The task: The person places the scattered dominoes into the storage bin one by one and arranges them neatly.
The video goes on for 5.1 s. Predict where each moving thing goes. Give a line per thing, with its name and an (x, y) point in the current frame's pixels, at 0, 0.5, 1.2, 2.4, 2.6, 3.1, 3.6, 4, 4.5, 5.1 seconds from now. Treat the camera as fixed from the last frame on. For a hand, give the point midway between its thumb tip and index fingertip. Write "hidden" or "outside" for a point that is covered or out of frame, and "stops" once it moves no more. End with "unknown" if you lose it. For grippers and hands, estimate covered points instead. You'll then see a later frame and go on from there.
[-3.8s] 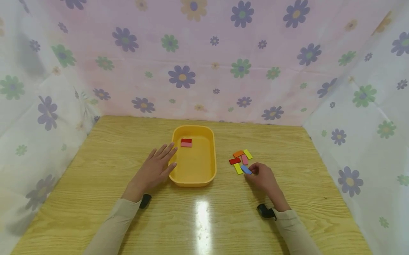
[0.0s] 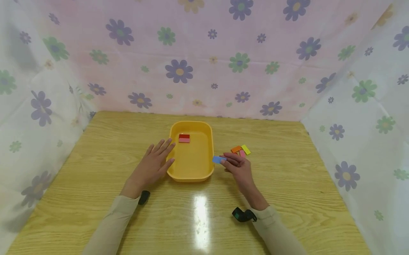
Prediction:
blue domino: (219, 160) (211, 154) (199, 143) (186, 133) (184, 138) (185, 146) (185, 145) stops
right hand: (219, 157) (211, 152) (199, 141) (185, 130) (184, 133) (184, 142) stops

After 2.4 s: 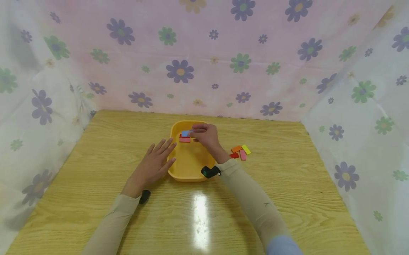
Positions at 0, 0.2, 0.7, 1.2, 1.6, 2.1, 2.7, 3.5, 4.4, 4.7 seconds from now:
blue domino: (187, 134) (185, 138) (186, 147) (185, 146) stops
right hand: (186, 131) (185, 134) (185, 143) (186, 143) (186, 142) (185, 141) (186, 141) (190, 113) (238, 137) (242, 142)

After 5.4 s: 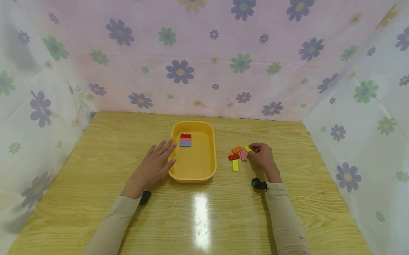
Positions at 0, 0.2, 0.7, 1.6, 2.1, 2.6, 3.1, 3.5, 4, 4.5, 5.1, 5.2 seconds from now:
yellow domino: (249, 149) (249, 150) (249, 150) (251, 152) (248, 154) (243, 154) (231, 154) (224, 148) (205, 146) (194, 141) (188, 130) (187, 129)
right hand: (245, 150) (245, 150) (244, 152) (245, 153) (244, 153) (241, 154) (233, 152) (225, 149) (206, 146) (195, 140) (189, 128) (188, 127)

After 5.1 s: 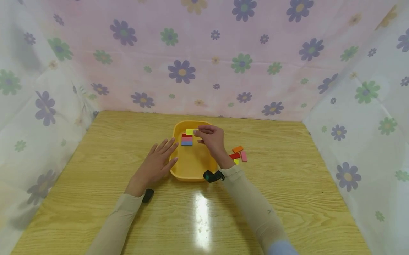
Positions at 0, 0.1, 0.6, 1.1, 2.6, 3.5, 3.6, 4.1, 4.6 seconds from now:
yellow domino: (191, 132) (190, 131) (187, 146) stops
right hand: (192, 130) (190, 129) (186, 141) (188, 146) (187, 143) (199, 129) (203, 130) (224, 142) (233, 155)

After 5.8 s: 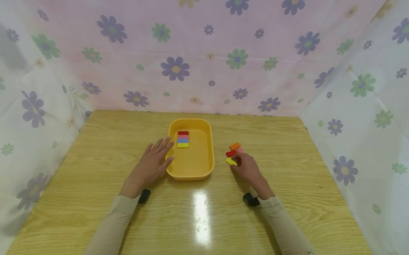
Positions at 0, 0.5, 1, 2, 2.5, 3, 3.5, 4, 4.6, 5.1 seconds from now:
yellow domino: (231, 161) (231, 162) (231, 162) (232, 159) (231, 157) (227, 158) (220, 157) (211, 155) (197, 144) (191, 133)
right hand: (227, 164) (227, 164) (227, 164) (229, 159) (230, 157) (227, 157) (221, 155) (212, 152) (198, 141) (192, 132)

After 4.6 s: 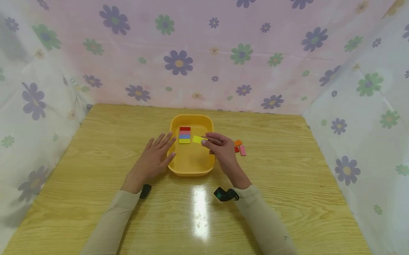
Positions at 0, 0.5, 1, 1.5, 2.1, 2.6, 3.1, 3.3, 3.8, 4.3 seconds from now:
yellow domino: (199, 140) (193, 129) (187, 124) (186, 128) (185, 147) stops
right hand: (200, 138) (194, 128) (188, 122) (184, 124) (185, 146) (186, 145) (185, 145) (185, 144) (186, 142) (187, 136)

